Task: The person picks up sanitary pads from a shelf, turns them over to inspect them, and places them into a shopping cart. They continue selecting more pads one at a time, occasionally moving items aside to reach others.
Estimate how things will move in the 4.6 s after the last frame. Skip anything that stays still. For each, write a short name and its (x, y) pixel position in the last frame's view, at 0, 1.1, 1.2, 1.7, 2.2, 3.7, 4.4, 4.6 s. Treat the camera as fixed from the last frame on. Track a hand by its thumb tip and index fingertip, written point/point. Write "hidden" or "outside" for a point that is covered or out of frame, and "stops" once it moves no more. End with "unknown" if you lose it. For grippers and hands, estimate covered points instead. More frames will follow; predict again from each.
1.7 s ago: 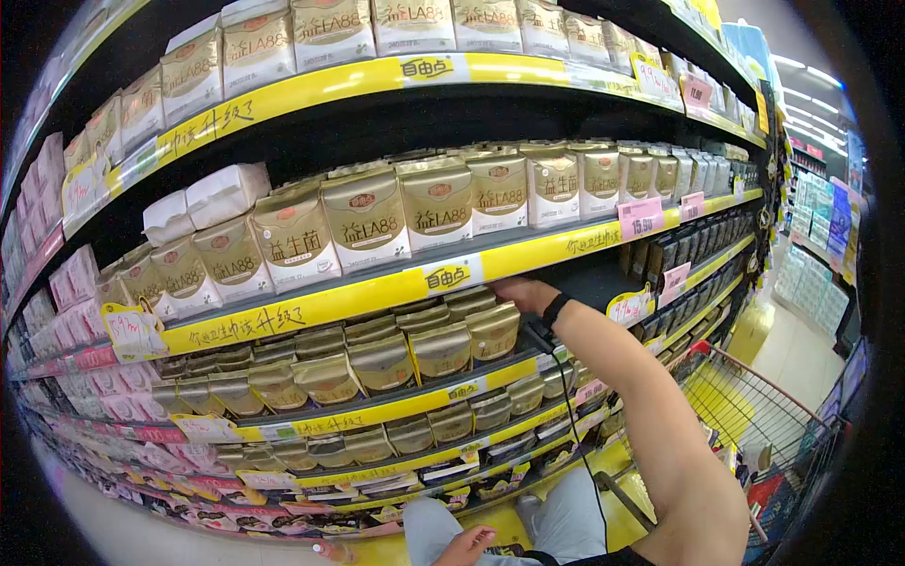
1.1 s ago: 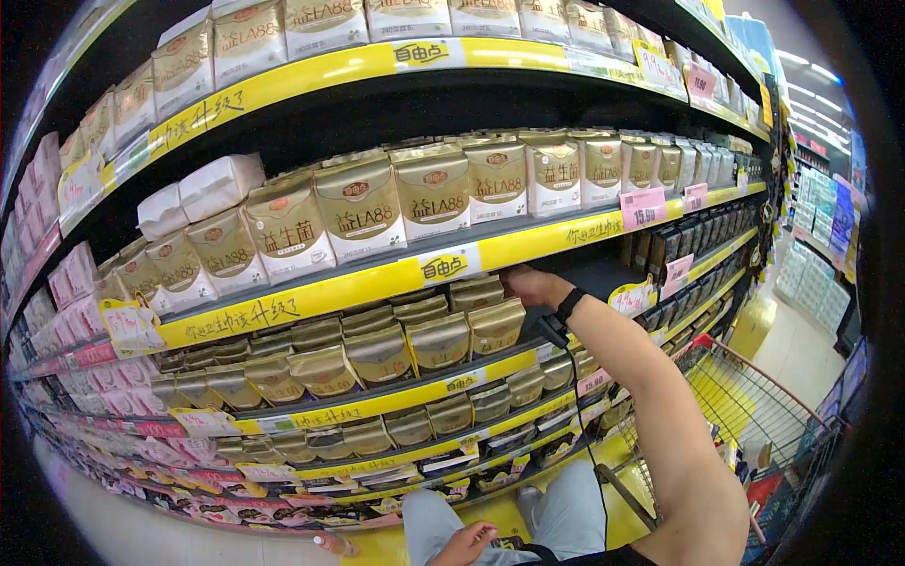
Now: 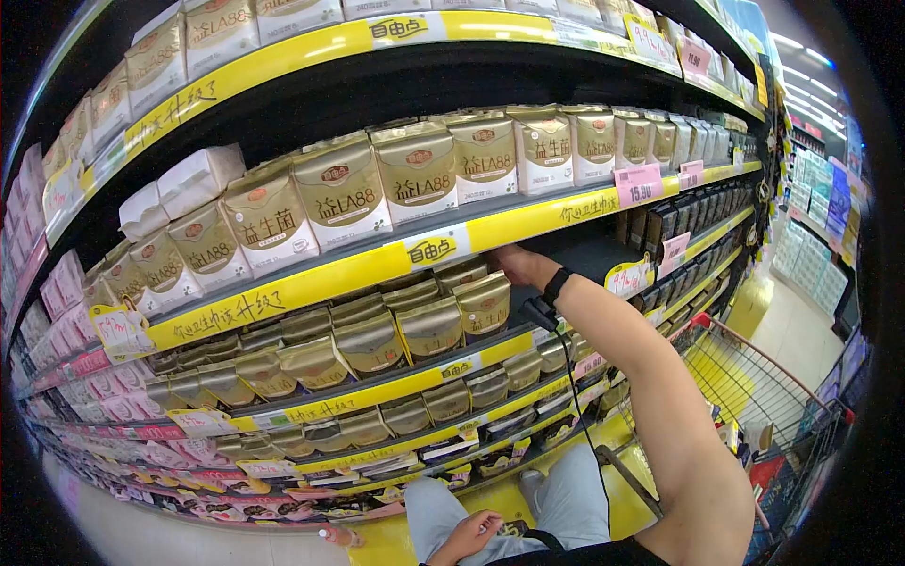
gold and purple sanitary pad pack: hidden hidden hidden hidden (728, 437) (506, 493) stops
left hand: (500, 524)/(498, 517) (495, 524)/(493, 517) (493, 522)/(492, 517) (543, 516)/(540, 513) (549, 530)/(545, 525) (493, 515)/(482, 493) (494, 506)/(491, 497) (500, 504)/(493, 488)
right hand: (478, 231)/(457, 249) (558, 247)/(548, 257) (613, 272)/(603, 280) (793, 410)/(784, 420) (710, 451)/(714, 446) (530, 488)/(506, 492) (535, 486)/(517, 487) (535, 487)/(520, 486)

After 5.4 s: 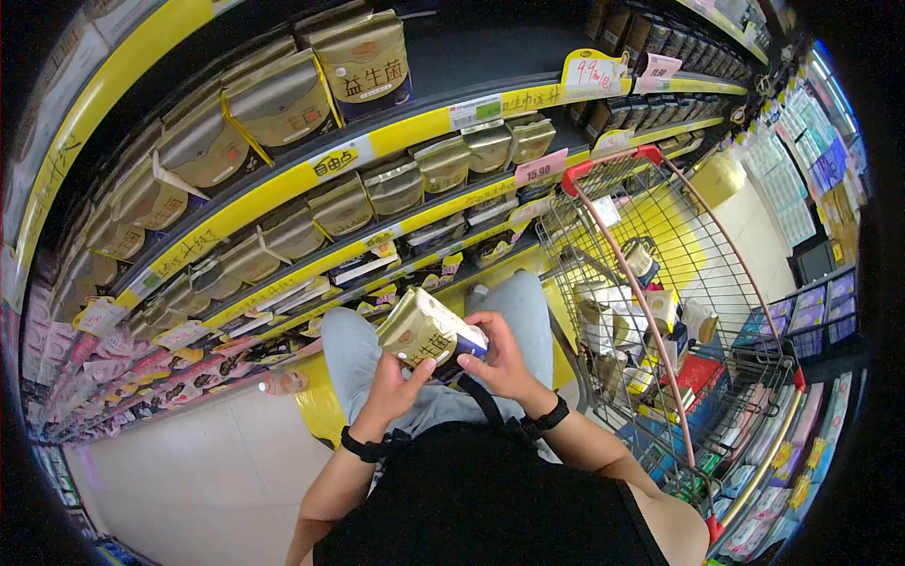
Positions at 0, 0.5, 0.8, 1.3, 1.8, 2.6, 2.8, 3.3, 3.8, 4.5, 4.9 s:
gold and purple sanitary pad pack: (431, 335) (414, 353) (414, 348) (411, 339) (425, 337) (517, 36) (474, 53) (444, 50) (434, 48) stops
wire shopping cart with red trim: (662, 304) (662, 304) (663, 311) (672, 309) (691, 316) stops
left hand: (431, 360)/(412, 325) (417, 373)/(404, 335) (420, 367)/(404, 328) (411, 355)/(398, 321) (424, 354)/(410, 327) (402, 358)/(403, 343) (412, 367)/(410, 354) (407, 359)/(415, 353) (408, 356)/(418, 357) (481, 358)/(479, 367) (475, 363)/(473, 367)
right hand: (458, 359)/(466, 323) (540, 299)/(557, 281) (612, 291)/(633, 272) (631, 294)/(645, 283) (463, 348)/(460, 297) (551, 54)/(553, 15) (510, 59)/(502, 19) (477, 59)/(444, 1) (674, 107)/(642, 72) (709, 332)/(716, 335) (681, 337)/(680, 344)

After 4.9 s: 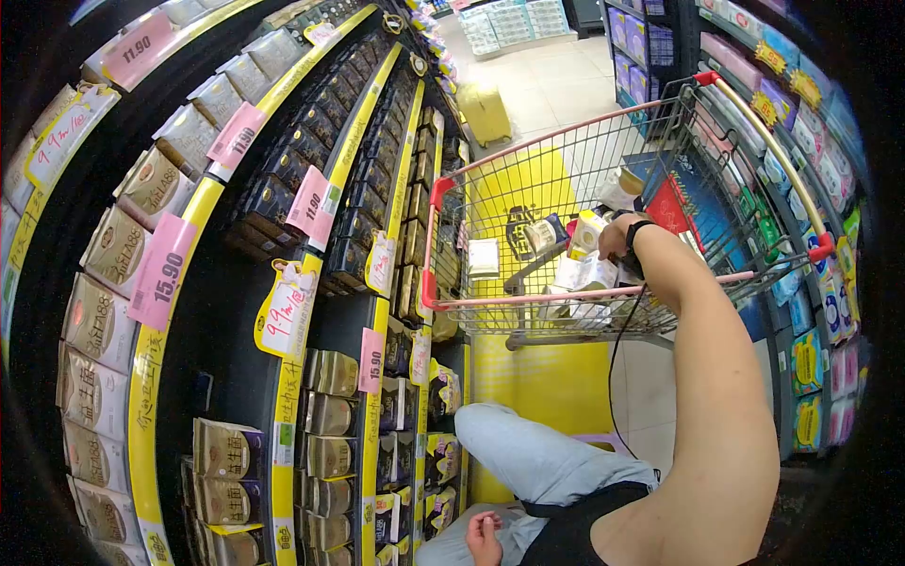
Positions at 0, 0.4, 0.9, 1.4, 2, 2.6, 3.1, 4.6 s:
gold and black sanitary pad pack with yellow sides: (588, 233) (587, 234) (514, 216) (449, 548) (435, 533) (448, 532) (251, 402) (243, 404)
left hand: (487, 517)/(494, 516) (487, 518)/(490, 514) (477, 517)/(479, 513) outside/(431, 541) (443, 556)/(414, 536) (460, 556)/(432, 543) (457, 546)/(461, 531) outside/(442, 551)
right hand: (602, 258)/(612, 255) (598, 267)/(606, 262) (529, 201)/(541, 198) (466, 541)/(462, 536) (445, 525)/(427, 510) (463, 539)/(437, 513) (230, 416)/(230, 369) (225, 413)/(228, 398)

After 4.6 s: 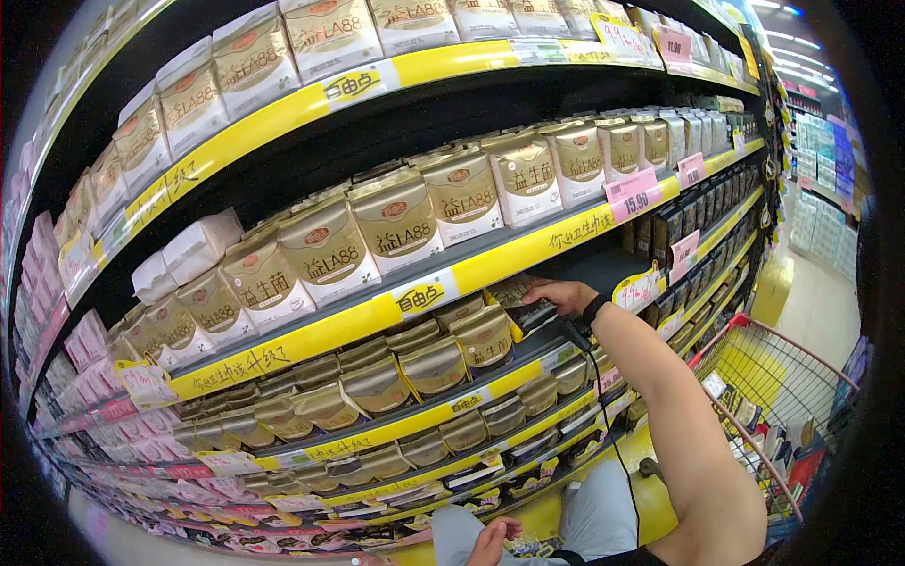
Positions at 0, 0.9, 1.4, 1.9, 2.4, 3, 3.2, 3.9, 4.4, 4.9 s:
gold and black sanitary pad pack with yellow sides: (525, 306) (535, 315) (532, 315) (534, 313) (532, 322) (531, 322) (529, 324) (526, 316) stops
left hand: (502, 524)/(518, 524) (518, 523)/(528, 524) (523, 531)/(530, 531) (525, 539)/(529, 537) (533, 541)/(534, 537) (537, 547)/(538, 542) (546, 547)/(547, 539) (539, 552)/(539, 545) (551, 558)/(552, 552) (584, 552)/(584, 547)
right hand: (522, 297)/(515, 291) (548, 327)/(528, 267) (535, 332)/(499, 269) (535, 334)/(494, 274) (527, 342)/(477, 286) (522, 351)/(484, 278) (520, 356)/(480, 277) (535, 336)/(503, 265) (750, 327)/(753, 323) (793, 455)/(796, 461)

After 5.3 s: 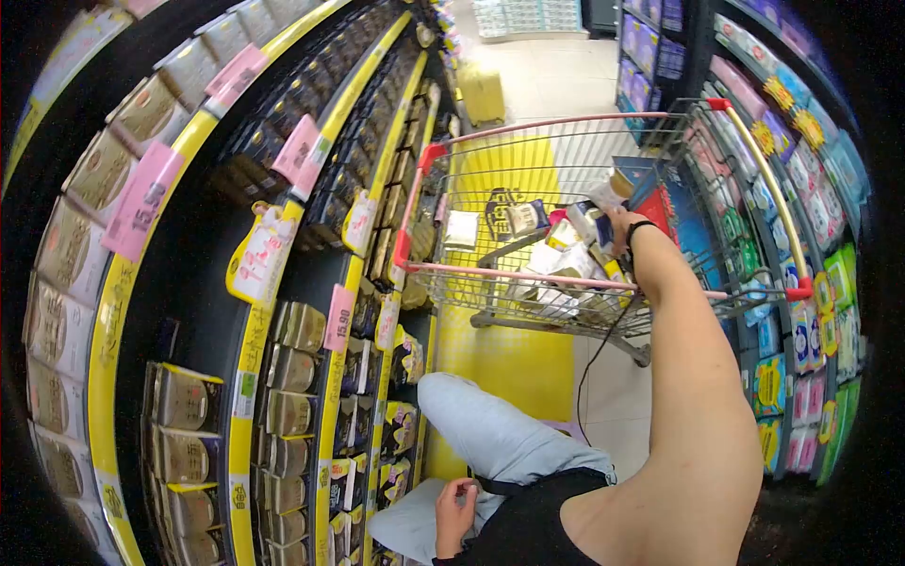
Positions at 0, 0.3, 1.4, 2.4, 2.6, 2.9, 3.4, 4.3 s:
gold and blue sanitary pad pack: (597, 228) (589, 227) (407, 515) (417, 498) (421, 496) (372, 365) (320, 266) (309, 263)
left hand: (474, 487)/(470, 481) (469, 492)/(463, 486) (391, 537)/(377, 523) (439, 520)/(396, 512) (445, 516)/(403, 507) (456, 520)/(424, 506) (471, 535)/(455, 522) (480, 526)/(463, 513)
right hand: (618, 258)/(607, 213) (609, 257)/(605, 222) (427, 511)/(409, 494) (416, 502)/(405, 475) (419, 490)/(404, 468) (376, 374)/(373, 327) (322, 285)/(324, 251) (336, 291)/(294, 264)

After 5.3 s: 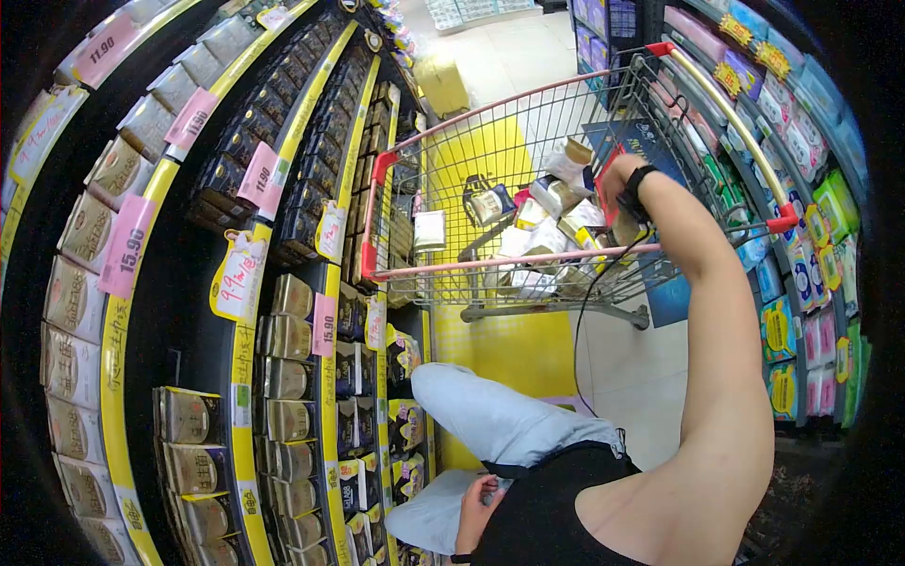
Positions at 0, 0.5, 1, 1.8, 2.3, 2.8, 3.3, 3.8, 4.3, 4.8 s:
gold and black sanitary pad pack with yellow sides: (626, 224) (614, 217) (562, 209) (385, 509) (394, 518) (406, 500) (427, 491) (200, 369) (176, 335) hidden
left hand: (502, 489)/(494, 477) (488, 489)/(477, 478) (480, 492)/(474, 482) (395, 537)/(376, 528) (375, 547)/(363, 535) (400, 536)/(373, 523) (443, 510)/(400, 506) (441, 515)/(414, 504) (429, 514)/(407, 506) (425, 517)/(407, 510)
right hand: (613, 215)/(623, 205) (616, 219)/(615, 208) (561, 191)/(548, 182) (396, 506)/(380, 493) (408, 487)/(406, 491) (428, 500)/(410, 492) (422, 501)/(392, 490) (206, 355)/(186, 335) (162, 317)/(148, 314) (163, 372)/(157, 364)

